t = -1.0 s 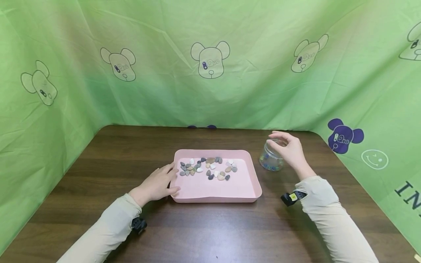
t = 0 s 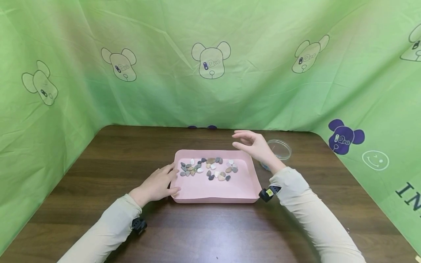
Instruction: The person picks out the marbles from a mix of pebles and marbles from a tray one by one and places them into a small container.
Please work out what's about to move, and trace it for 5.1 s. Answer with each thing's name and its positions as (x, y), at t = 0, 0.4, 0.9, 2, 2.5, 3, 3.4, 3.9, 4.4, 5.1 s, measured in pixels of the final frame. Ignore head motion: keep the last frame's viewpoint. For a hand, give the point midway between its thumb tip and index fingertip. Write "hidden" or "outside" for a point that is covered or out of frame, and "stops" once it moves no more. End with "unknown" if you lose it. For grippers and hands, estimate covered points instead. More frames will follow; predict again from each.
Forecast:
right hand: (245, 140) (235, 144) (226, 148) (214, 160) (209, 164) (206, 168) (206, 169) (206, 170) (206, 170) (208, 163)

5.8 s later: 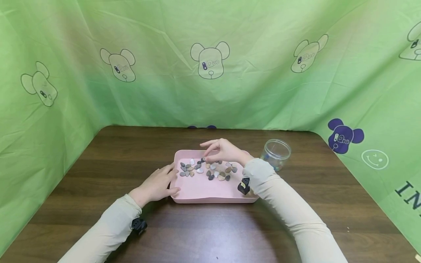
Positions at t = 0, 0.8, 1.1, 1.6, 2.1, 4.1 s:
small glass marble: (204, 159) (218, 154) (221, 154) (227, 151) (234, 149) (265, 146)
right hand: (216, 158) (229, 154) (232, 154) (239, 151) (246, 148) (278, 146)

